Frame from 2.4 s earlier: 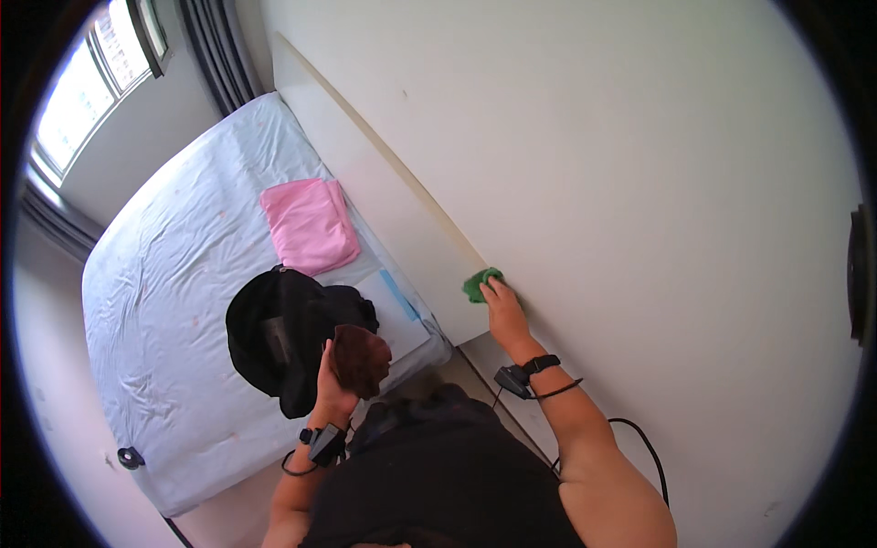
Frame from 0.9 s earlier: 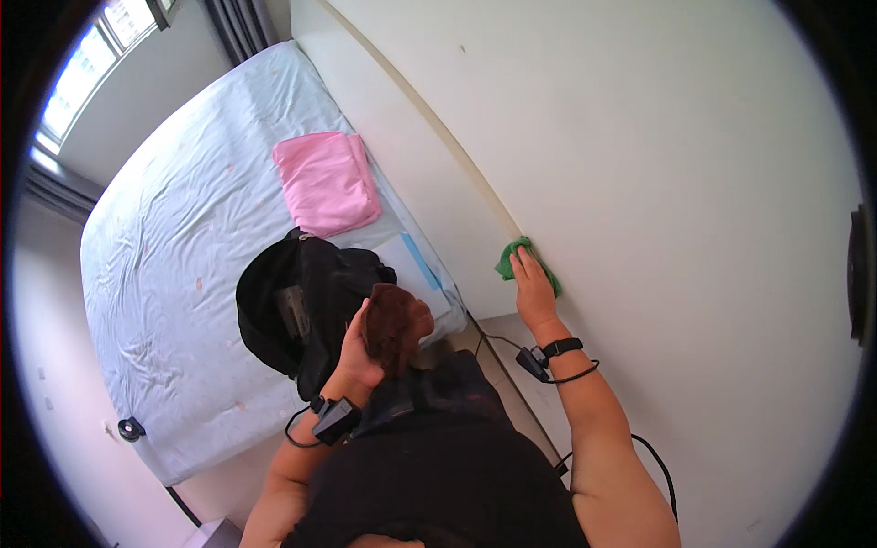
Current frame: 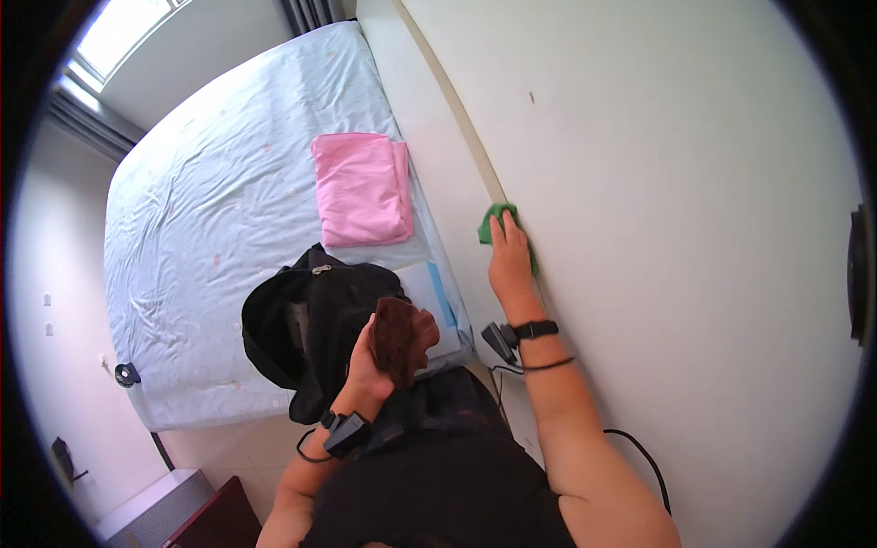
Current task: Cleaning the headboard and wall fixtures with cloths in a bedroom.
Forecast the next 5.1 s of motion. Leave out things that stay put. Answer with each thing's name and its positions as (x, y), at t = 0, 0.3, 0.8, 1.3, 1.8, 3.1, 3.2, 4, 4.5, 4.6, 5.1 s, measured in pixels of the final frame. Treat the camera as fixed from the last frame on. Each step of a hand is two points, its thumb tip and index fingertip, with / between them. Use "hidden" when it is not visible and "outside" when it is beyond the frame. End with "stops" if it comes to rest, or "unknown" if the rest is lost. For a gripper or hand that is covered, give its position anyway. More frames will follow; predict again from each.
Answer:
green cloth: (500, 223) (510, 251) (468, 150) (464, 143) (435, 81) (479, 173) (483, 184) (489, 199) (513, 264) (516, 275) (535, 328)
brown cloth: (403, 340) (392, 327) (380, 301) (392, 297) (394, 292) (393, 295) (392, 297) (390, 302) (400, 310) (403, 313) (410, 316)
left hand: (375, 315)/(407, 309) (368, 305)/(399, 299) (357, 281)/(385, 274) (368, 282)/(393, 274) (372, 279)/(395, 274) (375, 277)/(395, 273) (375, 278)/(396, 276) (369, 281)/(393, 276) (383, 284)/(407, 284) (384, 288)/(409, 289) (395, 290)/(419, 293)
right hand: (502, 245)/(496, 218) (512, 272)/(506, 247) (467, 164)/(462, 145) (465, 160)/(458, 140) (433, 92)/(429, 78) (483, 191)/(477, 171) (488, 204)/(481, 183) (490, 219)/(482, 198) (514, 286)/(508, 264) (517, 298)/(511, 276) (537, 351)/(532, 328)

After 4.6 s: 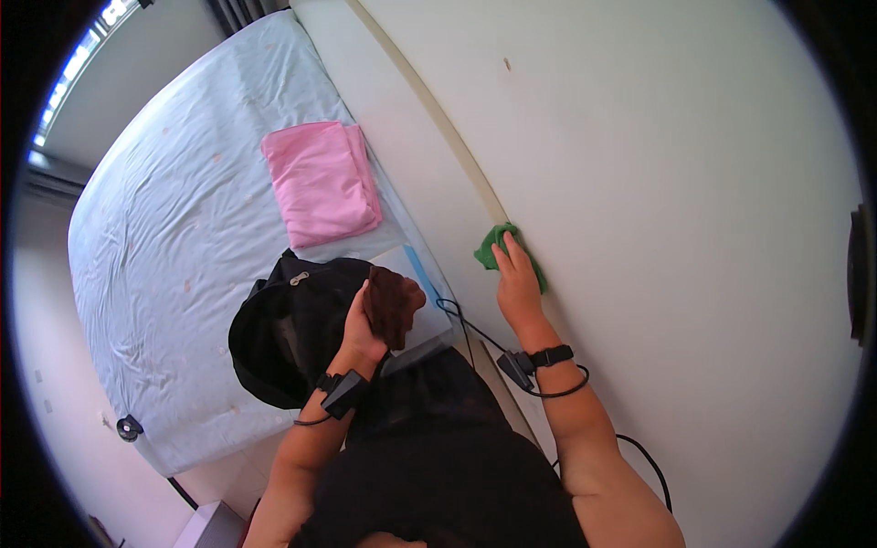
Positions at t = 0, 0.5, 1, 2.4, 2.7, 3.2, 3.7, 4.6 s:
green cloth: (503, 247) (530, 297) (521, 315) (391, 49) (404, 123) (378, 64) (392, 119) (425, 194)
brown cloth: (393, 306) (401, 307) (397, 305) (357, 270) (355, 269) (357, 273) stops
left hand: (368, 283)/(395, 279) (380, 283)/(406, 282) (372, 283)/(397, 279) (334, 264)/(350, 252) (334, 263)/(350, 251) (337, 270)/(352, 259) stops
right hand: (508, 269)/(498, 248) (535, 320)/(527, 298) (538, 336)/(528, 314) (380, 63)/(374, 52) (397, 141)/(392, 130) (370, 75)/(366, 64) (380, 135)/(381, 130) (418, 211)/(415, 203)

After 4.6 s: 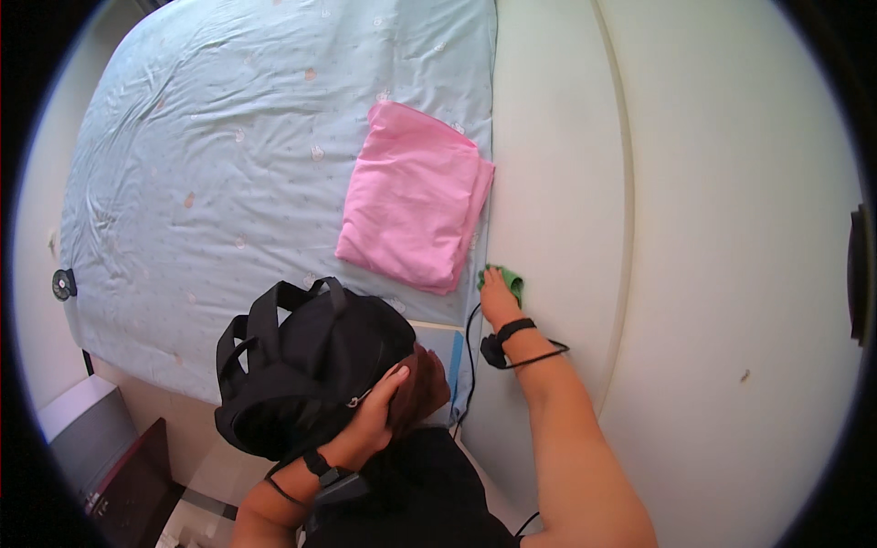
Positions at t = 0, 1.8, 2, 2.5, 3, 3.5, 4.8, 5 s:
green cloth: (506, 282) (515, 315) (534, 236) (520, 309) (566, 236) (524, 329) (595, 314) (585, 337)
brown cloth: (419, 388) (424, 424) (420, 426) (434, 424) (419, 437) (421, 444) (419, 462) (421, 464)
left hand: (405, 371)/(422, 361) (408, 402)/(428, 401) (404, 405)/(423, 402) (423, 403)/(439, 401) (405, 415)/(424, 412) (407, 422)/(428, 418) (410, 438)/(431, 442) (412, 438)/(433, 442)
right hand: (488, 294)/(489, 282) (496, 326)/(496, 322) (515, 239)/(516, 230) (498, 321)/(501, 315) (543, 247)/(541, 229) (505, 347)/(505, 336) (571, 317)/(571, 303) (566, 346)/(563, 328)

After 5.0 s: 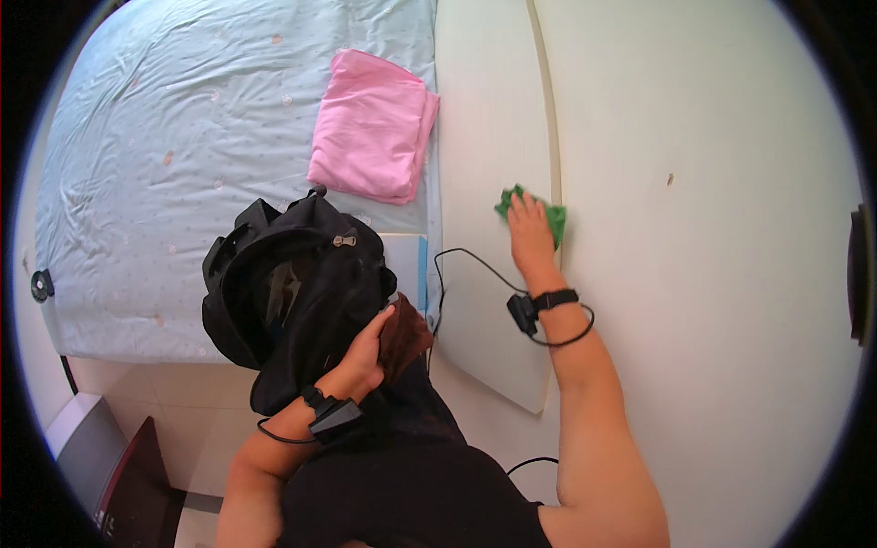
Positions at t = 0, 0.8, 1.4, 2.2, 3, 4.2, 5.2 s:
green cloth: (534, 214) (506, 188) (470, 215) (484, 279) (512, 309) (514, 336) (503, 261)
brown cloth: (404, 337) (403, 331) (402, 327) (403, 340) (398, 355) (408, 397) (400, 379)
left hand: (392, 308)/(412, 312) (392, 304)/(409, 308) (387, 305)/(401, 306) (388, 314)/(405, 316) (387, 329)/(402, 334) (399, 374)/(420, 379) (388, 356)/(404, 359)
right hand: (519, 223)/(513, 209) (493, 196)/(490, 179) (456, 228)/(456, 217) (469, 293)/(468, 283) (498, 318)/(493, 306) (501, 347)/(498, 334) (487, 269)/(485, 250)

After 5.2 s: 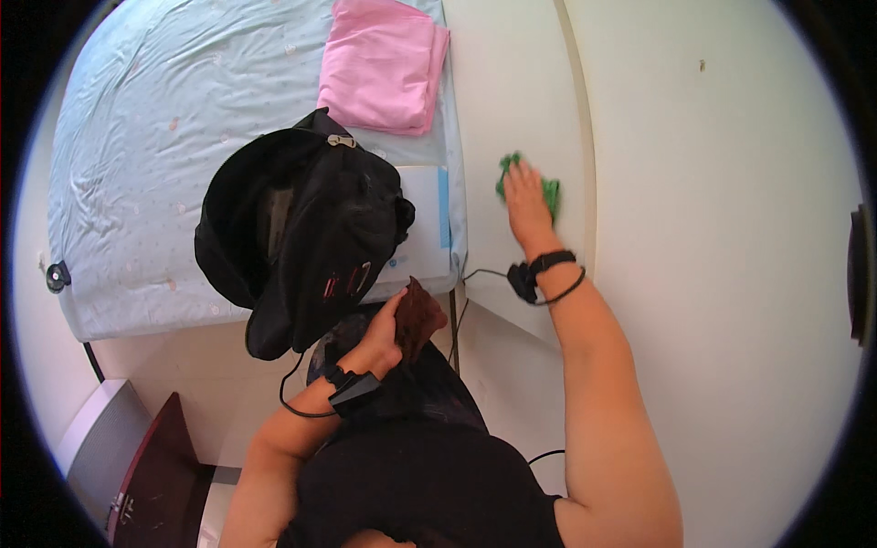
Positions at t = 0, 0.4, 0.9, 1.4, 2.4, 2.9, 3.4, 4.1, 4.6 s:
green cloth: (530, 186) (503, 231) (496, 171) (483, 225) (510, 225) (544, 253) (537, 306) (530, 303) (488, 290)
brown cloth: (418, 318) (414, 309) (407, 310) (405, 313) (410, 361) (395, 381) (388, 388) (390, 394) (387, 382)
left hand: (404, 290)/(423, 294) (401, 283)/(420, 284) (393, 285)/(409, 288) (390, 288)/(408, 290) (395, 341)/(414, 337) (379, 359)/(399, 355) (373, 366)/(394, 365) (377, 374)/(397, 372) (373, 362)/(391, 357)
right hand: (514, 196)/(510, 175) (491, 243)/(489, 226) (485, 179)/(481, 166) (476, 242)/(474, 225) (500, 236)/(501, 219) (529, 261)/(528, 241) (528, 317)/(527, 299) (517, 315)/(516, 296) (482, 303)/(479, 290)

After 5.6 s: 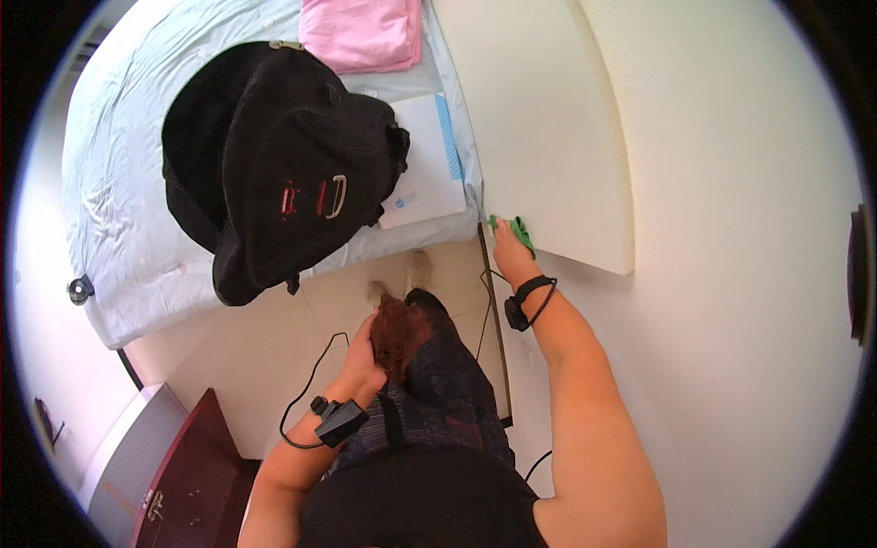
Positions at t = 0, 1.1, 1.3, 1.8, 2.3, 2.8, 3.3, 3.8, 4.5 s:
green cloth: (515, 232) (507, 260) (484, 228) (495, 247) (467, 235) (464, 238) (490, 244) (467, 240) (497, 255)
brown cloth: (397, 336) (392, 327) (377, 320) (389, 313) (358, 309) (349, 305) (358, 310) (371, 316) (371, 317)
left hand: (380, 311)/(404, 307) (377, 298)/(405, 301) (360, 290)/(390, 291) (382, 285)/(406, 288) (352, 282)/(373, 287) (343, 278)/(363, 281) (353, 286)/(376, 287) (368, 292)/(390, 294) (368, 288)/(392, 293)
right hand: (507, 253)/(507, 241) (516, 257)/(519, 245) (498, 223)/(498, 214) (501, 244)/(500, 238) (482, 236)/(482, 230) (483, 232)/(480, 227) (511, 246)/(496, 238) (487, 231)/(484, 233) (521, 255)/(529, 249)

